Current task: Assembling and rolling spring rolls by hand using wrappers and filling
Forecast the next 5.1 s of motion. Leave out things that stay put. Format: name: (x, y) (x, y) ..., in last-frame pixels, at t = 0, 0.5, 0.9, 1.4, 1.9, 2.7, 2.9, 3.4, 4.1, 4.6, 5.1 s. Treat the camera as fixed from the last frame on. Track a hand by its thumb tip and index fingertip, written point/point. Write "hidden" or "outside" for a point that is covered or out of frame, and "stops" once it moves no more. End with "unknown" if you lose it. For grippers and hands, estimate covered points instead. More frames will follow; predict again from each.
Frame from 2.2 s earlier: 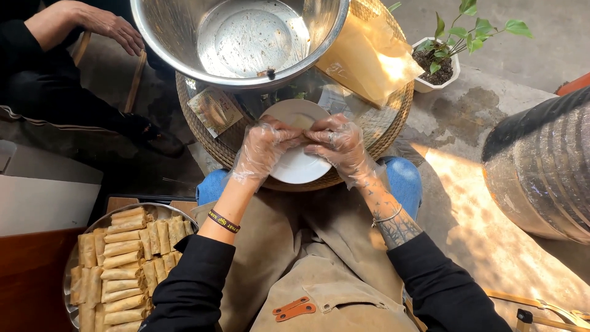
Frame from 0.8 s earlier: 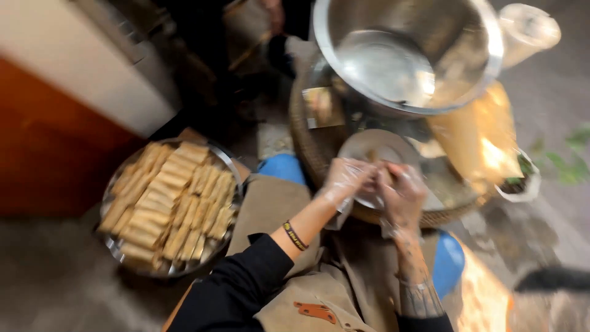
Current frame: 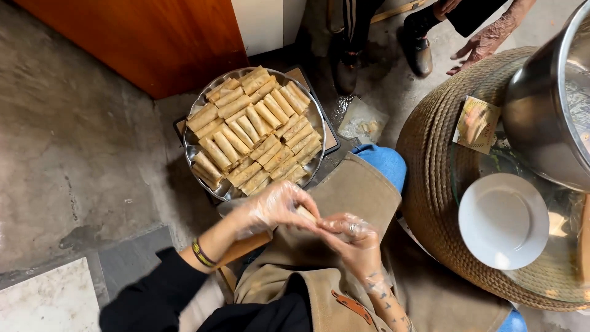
spring roll: (307, 215) (263, 124) (264, 122) (263, 120) (264, 117) (266, 117) (268, 116) hidden hidden hidden hidden
thin rice paper wrapper: hidden hidden hidden hidden hidden hidden hidden hidden outside (589, 286) (557, 242)
left hand: (317, 229)/(318, 220) (267, 125)/(265, 121) (265, 121)/(257, 104) (261, 105)/(261, 101) (264, 119)/(263, 114) (262, 118)/(263, 113) (262, 115)/(264, 99) (259, 161)/(264, 142) (376, 208)/(387, 187) (491, 213)/(491, 209) (500, 184)/(509, 182)
right hand: (318, 233)/(321, 227) (339, 219)/(334, 209) (337, 218)/(332, 210) (320, 190)/(315, 183) (264, 123)/(262, 100) (273, 123)/(255, 94) (276, 109)/(279, 72) (244, 154)/(237, 145) (562, 249)/(556, 261) (552, 266)/(556, 259) (520, 233)/(520, 235)

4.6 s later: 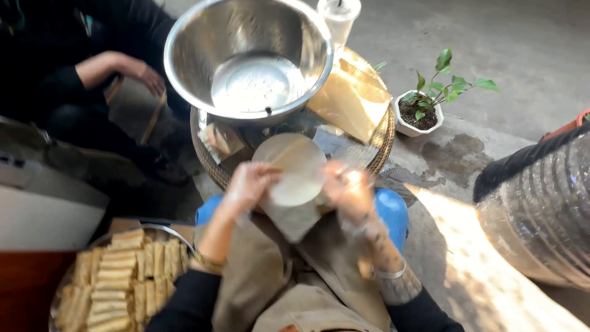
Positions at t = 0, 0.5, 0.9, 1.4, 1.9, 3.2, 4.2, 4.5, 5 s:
large steel mixing bowl: (249, 60) (249, 60) (249, 60) (247, 54) (192, 68) (233, 132) (261, 128) (261, 121) (256, 127)
wooden spoon: (268, 111) (268, 111) (268, 111) (268, 111) (250, 131) (270, 189) (211, 189) (253, 206) (298, 176)
thin rice paper wrapper: (295, 189) (281, 173) (282, 162) (269, 201) stops
portion of minced filling: hidden hidden hidden hidden (221, 130) (242, 219) (248, 224) (246, 210) (260, 210)
left hand: (280, 178)/(281, 173) (264, 160)/(265, 154) (255, 167)/(253, 160) (212, 100)/(212, 103) (192, 169)/(199, 180) (214, 268)/(203, 256) (224, 278)/(220, 270) (220, 283)/(231, 281) (220, 279)/(222, 272)
right hand: (312, 178)/(318, 168) (317, 161)/(320, 161) (320, 160)/(333, 147) (268, 78)/(274, 89) (263, 152)/(256, 134) (300, 196)/(266, 196) (260, 179)/(209, 191) (268, 215)/(246, 214) (316, 185)/(311, 175)

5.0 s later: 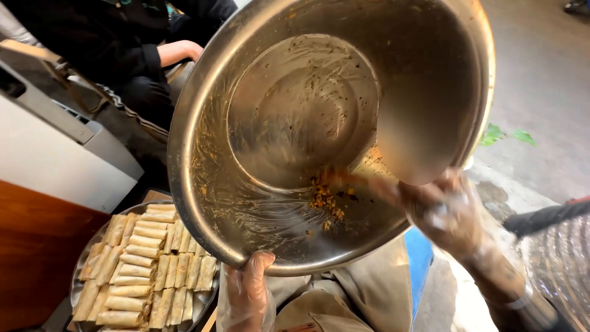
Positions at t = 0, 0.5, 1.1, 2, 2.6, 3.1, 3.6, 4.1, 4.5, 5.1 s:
large steel mixing bowl: (327, 127) (325, 110) (301, 98) (293, 91) (257, 95) (202, 105) (205, 106) (237, 114) (285, 110) (312, 110)
wooden spoon: (355, 180) (339, 168) (355, 147) (279, 186) (335, 161) (359, 183) (350, 184) (347, 168) (306, 180) (313, 204)
portion of minced filling: (324, 200) (324, 185) (325, 174) (264, 182) (311, 151) (346, 173) (335, 184) (339, 189) stops
left hand: (265, 260)/(265, 254) (267, 244)/(250, 228) (265, 224)/(241, 212) (281, 201)/(245, 182) (260, 204)/(249, 199) (217, 219)/(201, 220) (212, 231)/(219, 227) (235, 224)/(207, 219) (255, 221)/(240, 209) (258, 226)/(238, 213)
right hand: (386, 187)/(385, 176) (382, 169)/(358, 161) (385, 159)/(373, 147) (311, 204)/(296, 193) (373, 175)/(355, 167) (381, 200)/(373, 190) (384, 207)/(368, 190) (377, 192)/(369, 177) (353, 196)/(328, 181) (350, 227)/(334, 198)

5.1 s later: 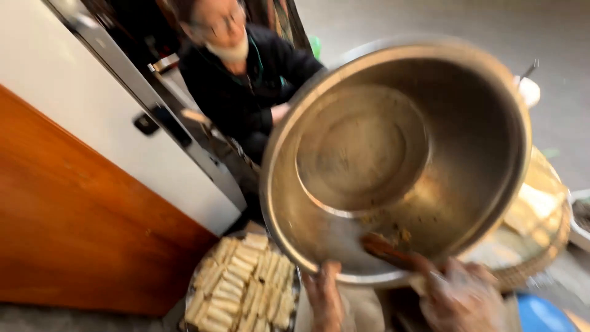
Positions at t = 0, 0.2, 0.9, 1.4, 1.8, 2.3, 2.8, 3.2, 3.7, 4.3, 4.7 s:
large steel mixing bowl: (395, 161) (401, 174) (400, 165) (401, 163) (395, 152) (425, 129) (453, 150) (470, 148) (458, 150) (458, 148) (454, 142)
wooden spoon: (392, 253) (378, 253) (415, 223) (408, 207) (414, 212) (425, 202) (437, 215) (445, 203) (461, 199) (484, 196) (448, 221)
left hand: (335, 264)/(318, 248) (343, 265)/(328, 251) (341, 267)/(333, 254) (338, 276)/(326, 264) (339, 260)/(321, 244) (356, 206)/(340, 195) (366, 202)/(362, 197) (374, 206)/(370, 199) (375, 212)/(368, 200) (371, 213)/(364, 205) (367, 214)/(367, 217)
right hand: (433, 285)/(414, 250) (430, 272)/(408, 250) (450, 244)/(438, 229) (460, 207)/(431, 198) (455, 219)/(437, 206) (471, 216)/(453, 209) (485, 234)/(457, 219) (489, 221)/(468, 214) (501, 219)/(478, 209) (513, 217)/(501, 202) (489, 237)/(469, 229)

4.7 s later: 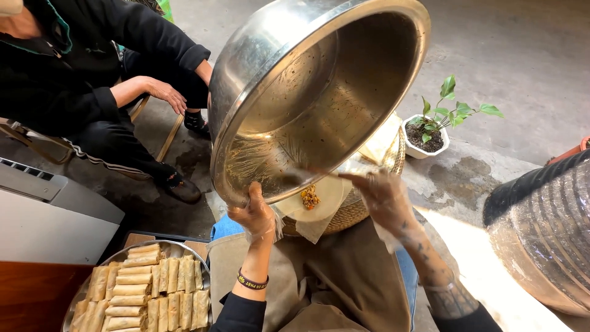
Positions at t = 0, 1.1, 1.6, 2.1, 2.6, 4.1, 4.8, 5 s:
large steel mixing bowl: (315, 97) (318, 104) (298, 103) (247, 72) (250, 69) (279, 80) stops
wooden spoon: (323, 174) (317, 164) (341, 148) (337, 172) (327, 181) (333, 185) (303, 197) (304, 203)
left hand: (254, 188)/(255, 191) (252, 183)/(253, 188) (244, 182)/(239, 186) (228, 166)/(206, 156) (232, 165)/(208, 154) (265, 154)/(245, 158) (298, 214)/(312, 229) (298, 218)/(311, 236)
right hand: (355, 179)/(340, 176) (351, 171)/(335, 164) (365, 160)/(355, 156) (365, 187)/(350, 175) (361, 183)/(344, 177) (357, 202)/(346, 194) (316, 223)/(314, 223) (316, 216)/(314, 212)

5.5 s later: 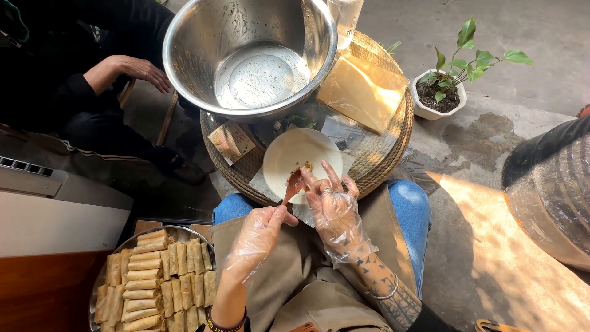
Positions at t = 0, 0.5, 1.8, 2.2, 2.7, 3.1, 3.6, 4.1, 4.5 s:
wooden spoon: (291, 190) (288, 179) (296, 182) (295, 182) (296, 181) (305, 172) (282, 157) (301, 164) (287, 159)
left hand: (283, 207)/(296, 224) (270, 194)/(272, 205) (279, 198)/(279, 197) (281, 192)/(278, 206) (281, 195)/(279, 201) (291, 194)/(289, 189) (262, 181)/(280, 184) (282, 182)/(288, 182) (266, 183)/(267, 181)
right hand: (310, 193)/(304, 173) (310, 195)/(318, 195) (309, 190)/(312, 178) (292, 208)/(295, 197) (310, 178)/(304, 170) (333, 154)/(320, 174) (338, 160)/(327, 180) (350, 149)/(328, 165) (320, 172)/(319, 170)

